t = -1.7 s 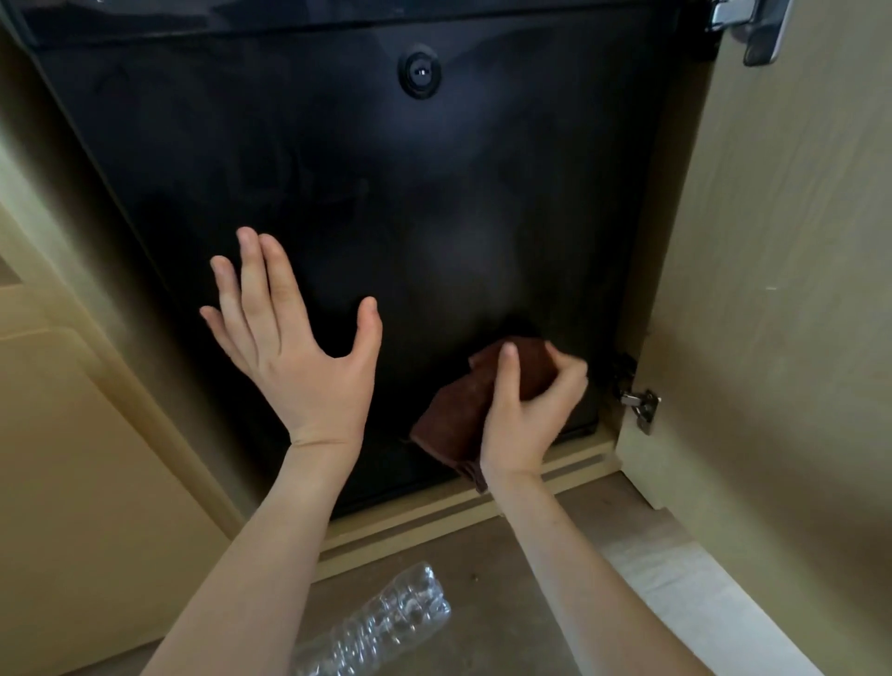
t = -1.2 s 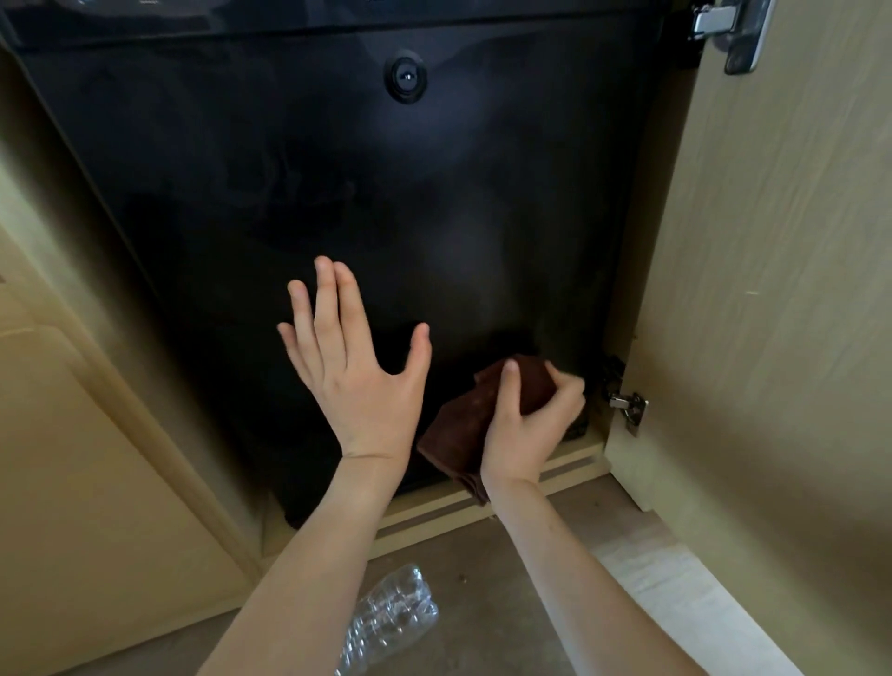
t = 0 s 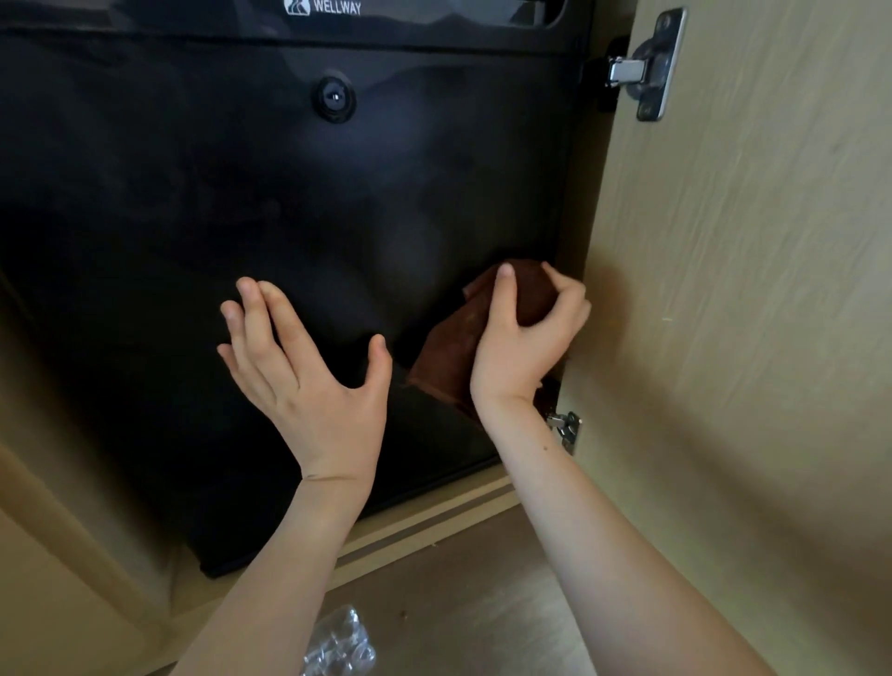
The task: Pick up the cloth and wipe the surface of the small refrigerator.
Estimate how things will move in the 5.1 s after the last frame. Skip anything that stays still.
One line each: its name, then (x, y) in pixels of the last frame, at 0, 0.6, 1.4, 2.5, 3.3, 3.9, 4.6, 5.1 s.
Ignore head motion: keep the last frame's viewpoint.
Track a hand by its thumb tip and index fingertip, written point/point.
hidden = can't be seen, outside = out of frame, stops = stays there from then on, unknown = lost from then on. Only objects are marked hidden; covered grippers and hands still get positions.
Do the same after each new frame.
brown cloth: (477, 334) (485, 320) (472, 461) (217, 474) (307, 456) (384, 389) (400, 311) (422, 308)
left hand: (365, 328)/(253, 288) (363, 328)/(252, 290) (360, 337)/(251, 288) (175, 318)/(62, 229) (192, 326)/(75, 237) (216, 309)/(84, 237) (244, 297)/(89, 228) (254, 288)/(94, 230)
right hand: (508, 272)/(534, 269) (515, 257)/(541, 250) (501, 415)/(520, 417) (189, 426)/(241, 408) (325, 394)/(363, 384) (402, 318)/(437, 313) (411, 241)/(448, 233) (436, 237)/(470, 232)

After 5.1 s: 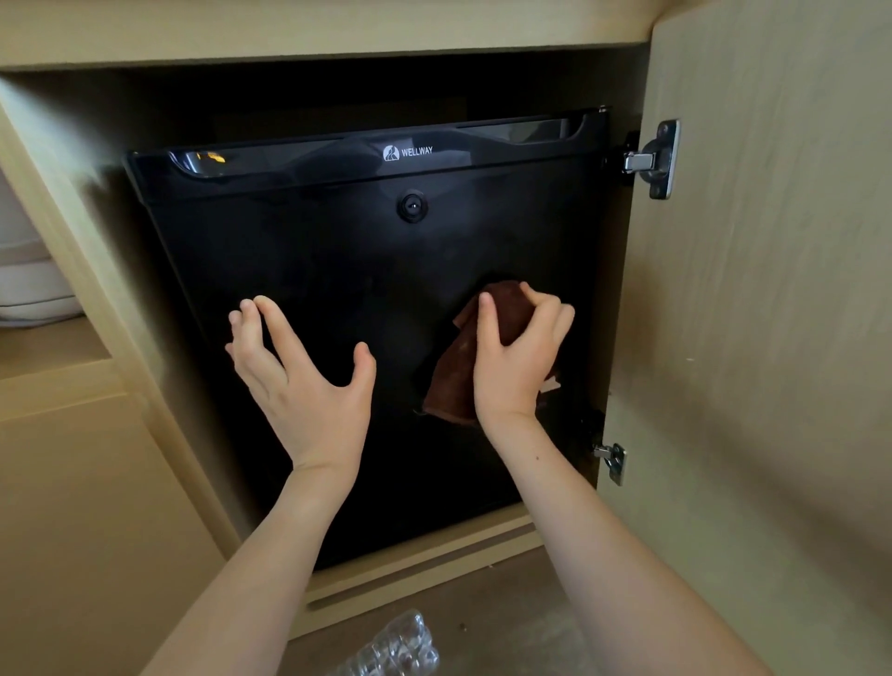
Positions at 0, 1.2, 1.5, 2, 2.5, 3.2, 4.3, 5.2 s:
brown cloth: (477, 351) (490, 385) (487, 342) (503, 359) (519, 384) (454, 411) outside hidden
left hand: (352, 339)/(256, 304) (375, 338)/(302, 290) (378, 336)/(306, 290) (397, 338)/(343, 289) (405, 339)/(355, 291) (389, 356)/(358, 305) outside/(223, 674) unknown
right hand: (486, 296)/(515, 290) (512, 328)/(537, 329) (506, 279)/(534, 275) (529, 296)/(554, 297) (550, 323)/(570, 327) (469, 359)/(496, 355) (398, 616)/(443, 561) unknown

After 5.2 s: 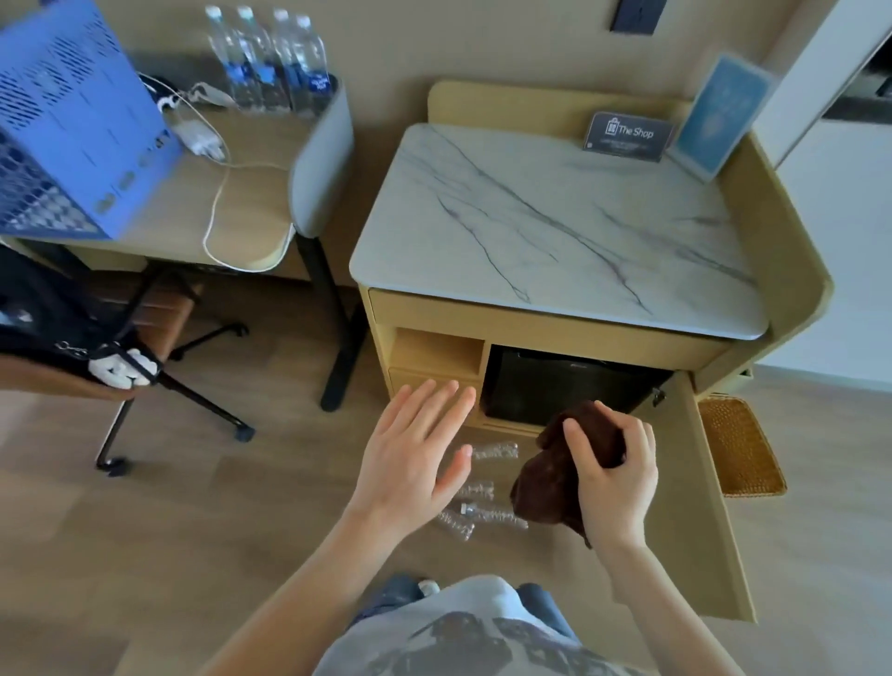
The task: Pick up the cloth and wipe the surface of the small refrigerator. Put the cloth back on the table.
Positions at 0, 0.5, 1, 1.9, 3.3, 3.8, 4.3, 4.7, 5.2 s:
brown cloth: (560, 471) (527, 384) (457, 295) (406, 247) (397, 239) (415, 225) (437, 176) (446, 147) (443, 149)
left hand: (465, 439)/(467, 391) (406, 371)/(397, 334) (350, 294)/(344, 270) (291, 199)/(307, 190) (307, 177)/(317, 177) (326, 171)/(334, 162) (353, 170)/(356, 157) (363, 158)/(366, 150) (342, 145)/(348, 138)
right hand: (567, 427)/(588, 409) (531, 341)/(547, 328) (457, 262)/(465, 240) (400, 232)/(420, 235) (414, 215)/(418, 209) (378, 235)/(392, 219) (405, 182)/(414, 168) (418, 152)/(426, 141) (397, 164)/(410, 158)

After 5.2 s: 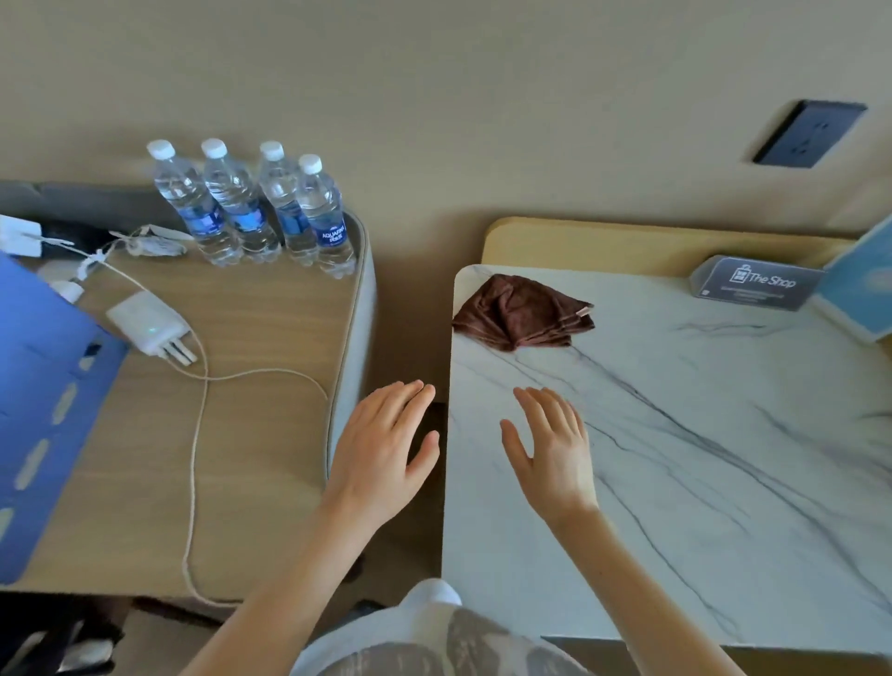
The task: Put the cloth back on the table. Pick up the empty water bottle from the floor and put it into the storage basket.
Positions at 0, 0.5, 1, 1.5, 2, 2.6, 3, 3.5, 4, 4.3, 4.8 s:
left hand: (431, 429)/(428, 392) (388, 595)/(401, 539) outside outside outside outside outside outside outside outside outside
right hand: (508, 422)/(519, 397) (477, 608)/(504, 569) outside outside outside outside outside outside outside outside outside

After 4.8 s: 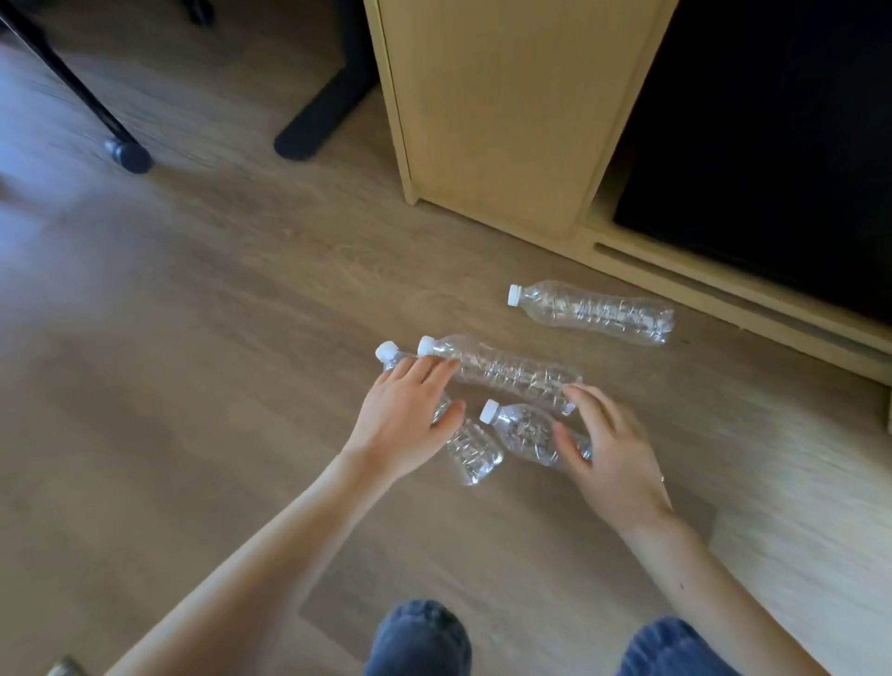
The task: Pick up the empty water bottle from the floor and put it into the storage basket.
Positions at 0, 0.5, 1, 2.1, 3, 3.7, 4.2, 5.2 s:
empty clear plastic bottle: (552, 438) (564, 447) (567, 453) hidden hidden hidden hidden hidden
left hand: (455, 400)/(452, 364) (446, 412)/(415, 397) (458, 415)/(433, 437) unknown
right hand: (558, 433)/(564, 394) (544, 463)/(563, 411) (553, 476)/(570, 426) unknown

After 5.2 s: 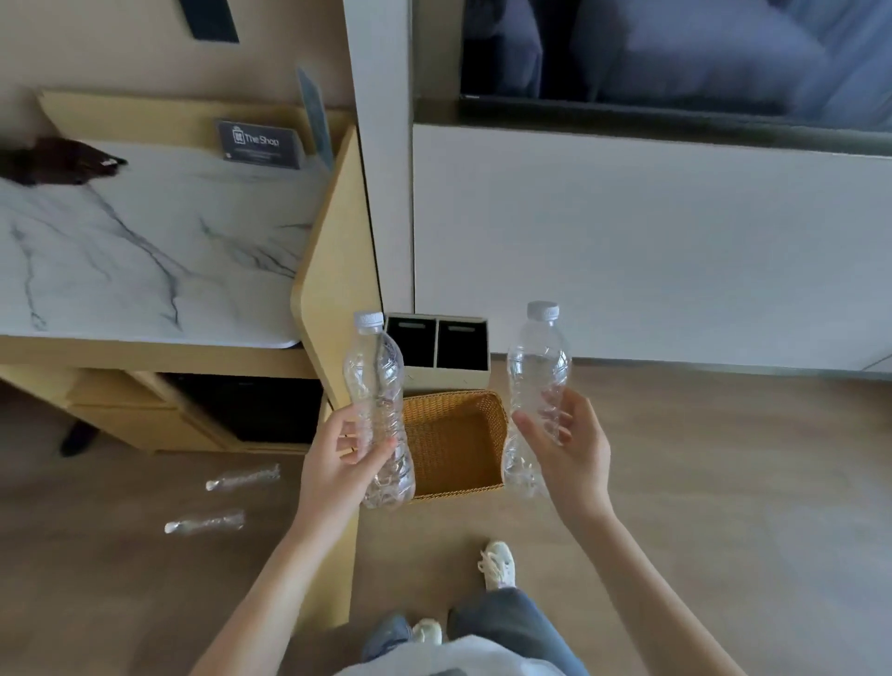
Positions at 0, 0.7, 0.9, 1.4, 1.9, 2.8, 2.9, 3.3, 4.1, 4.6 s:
empty clear plastic bottle: (378, 411) (428, 369) (432, 380) (413, 432) (408, 458) stops
empty clear plastic bottle: (535, 400) (534, 323) (505, 338) (451, 412) (431, 450) (428, 461) stops
left hand: (396, 439)/(371, 408) (458, 370)/(429, 357) (453, 376)/(428, 367) (423, 426)/(408, 423) (415, 458)/(404, 454) (423, 440)/(413, 428) (428, 424)/(420, 412) (451, 320)/(439, 303) (502, 358)/(475, 338) (361, 482)/(327, 466)
right hand: (517, 415)/(545, 390) (529, 328)/(538, 315) (498, 340)/(509, 330) (442, 409)/(452, 403) (425, 449)/(436, 444) (434, 423)/(443, 415) (438, 407)/(445, 401) (466, 320)/(470, 300) (536, 334)/(529, 316) (405, 397)/(387, 372)

